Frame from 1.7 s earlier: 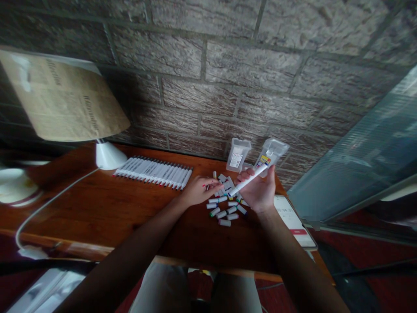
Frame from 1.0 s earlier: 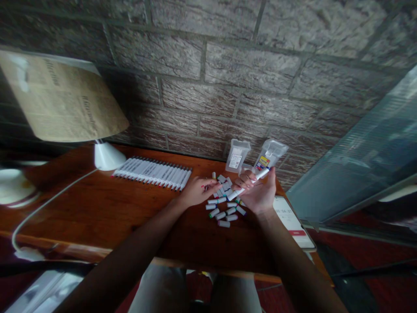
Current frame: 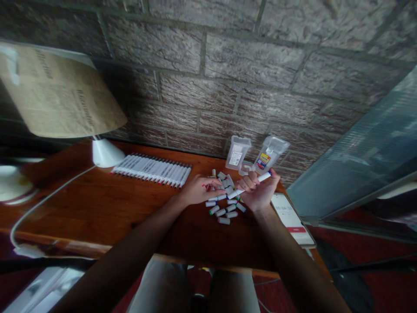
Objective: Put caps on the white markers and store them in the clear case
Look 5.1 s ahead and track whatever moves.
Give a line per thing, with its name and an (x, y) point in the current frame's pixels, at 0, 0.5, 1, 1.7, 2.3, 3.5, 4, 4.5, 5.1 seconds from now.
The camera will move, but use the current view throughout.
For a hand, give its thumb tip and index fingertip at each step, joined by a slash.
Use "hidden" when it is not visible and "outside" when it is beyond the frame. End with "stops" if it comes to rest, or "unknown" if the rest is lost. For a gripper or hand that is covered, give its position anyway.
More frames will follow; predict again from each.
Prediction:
white marker with blue cap: (250, 185) (250, 185) (243, 179) (226, 171) (229, 171) (216, 179) (237, 160) (248, 130) (235, 149)
left hand: (224, 193)/(223, 188) (223, 188)/(222, 186) (224, 194)/(224, 190) (215, 174)/(213, 170) (217, 176)/(215, 168) (210, 166)/(212, 159) (206, 160)/(211, 160) (206, 160)/(209, 161) (204, 158)/(207, 160)
right hand: (272, 165)/(261, 184) (273, 166)/(262, 185) (264, 161)/(254, 175) (242, 168)/(243, 168) (246, 168)/(247, 168) (218, 189)/(215, 181) (235, 165)/(239, 155) (245, 126)/(252, 120) (238, 140)/(236, 142)

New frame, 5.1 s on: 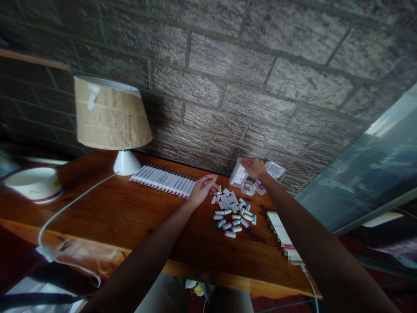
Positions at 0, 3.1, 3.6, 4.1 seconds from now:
left hand: (218, 176)/(218, 177) (213, 192)/(210, 184) (209, 189)/(206, 181) (202, 188)/(197, 188)

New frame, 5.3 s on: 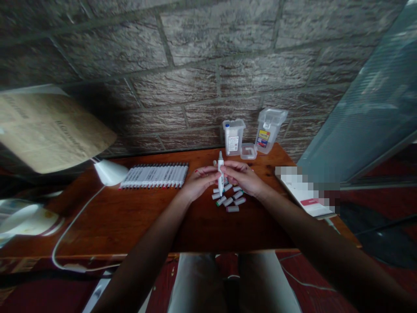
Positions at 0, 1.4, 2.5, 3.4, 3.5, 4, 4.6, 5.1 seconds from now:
white marker with grey tip: (221, 174) (222, 178) (222, 172) (236, 167) (236, 165) (242, 171) (241, 161) (240, 159)
white marker cap with green end: hidden hidden hidden (210, 175) (210, 174) (208, 167) (210, 167) (212, 167)
left hand: (221, 173)/(223, 170) (225, 187)/(224, 177) (222, 174)/(226, 169) (214, 178)/(212, 176) (213, 178)/(212, 177) (211, 165)/(208, 163) (213, 169)/(210, 162) (213, 163)/(213, 164)
right hand: (221, 168)/(218, 167) (222, 181)/(217, 173) (222, 170)/(218, 165) (233, 156)/(243, 165) (233, 156)/(243, 165) (233, 155)/(241, 164) (239, 147)/(233, 160) (232, 157)/(232, 158)

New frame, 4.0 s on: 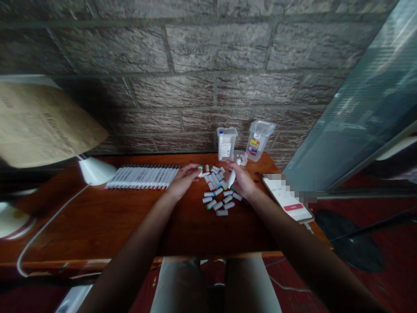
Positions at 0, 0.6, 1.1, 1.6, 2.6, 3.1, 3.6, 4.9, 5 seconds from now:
white marker with grey tip: (233, 176) (232, 166) (231, 164) (231, 167) (229, 167) (231, 164) (231, 168) (230, 171) (230, 167)
left hand: (204, 169)/(201, 167) (205, 173)/(203, 166) (205, 167)/(205, 168) (206, 170)/(207, 166) (205, 173)/(204, 167) (203, 164)/(203, 168) (206, 165)/(204, 175) stops
right hand: (225, 160)/(232, 170) (231, 154)/(225, 165) (224, 162)/(224, 163) (222, 169)/(222, 163) (222, 167)/(220, 165) (224, 163)/(220, 163) (219, 166)/(216, 166) (214, 171)/(213, 168) (218, 168)/(216, 165)

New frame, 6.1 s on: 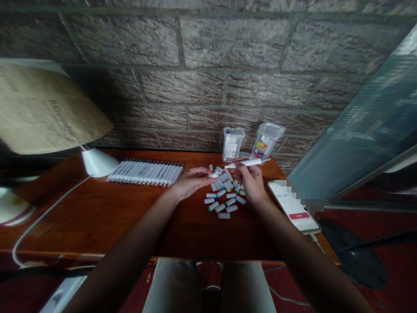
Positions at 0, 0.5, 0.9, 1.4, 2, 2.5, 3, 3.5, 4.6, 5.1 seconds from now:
white marker with grey tip: (247, 163) (240, 166) (259, 160) (248, 166) (243, 168) (247, 167) (240, 168) (247, 164) (241, 168) (249, 166)
left hand: (214, 180)/(211, 172) (218, 183)/(218, 175) (219, 181)/(218, 175) (220, 184)/(218, 176) stops
right hand: (236, 160)/(233, 165) (224, 170)/(222, 171) (244, 156)/(241, 158) (229, 168)/(227, 169) (225, 172)/(223, 171) (230, 168)/(227, 167) (223, 172)/(221, 172) (230, 165)/(228, 166) (226, 170)/(224, 170) (230, 168)/(228, 170)

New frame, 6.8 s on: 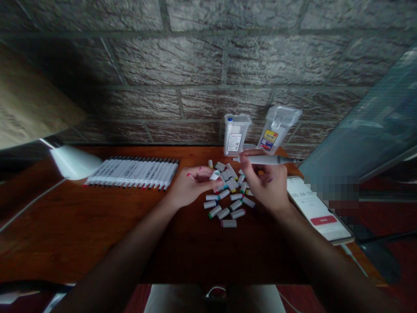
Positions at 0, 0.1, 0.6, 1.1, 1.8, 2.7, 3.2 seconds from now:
white marker with grey tip: (263, 160) (261, 161) (261, 161) (253, 163) (264, 156) (260, 157) (258, 160)
left hand: (223, 185)/(220, 181) (223, 183)/(219, 180) (224, 185)/(220, 180) (220, 173)/(219, 173) (218, 173)/(226, 173) (221, 174)/(225, 175) (223, 181)/(220, 179)
right hand: (240, 161)/(237, 164) (240, 161)/(237, 164) (239, 162)/(236, 163) (234, 162)/(231, 162) (243, 155)/(242, 166) (240, 154)/(241, 165) (252, 164)/(249, 158)

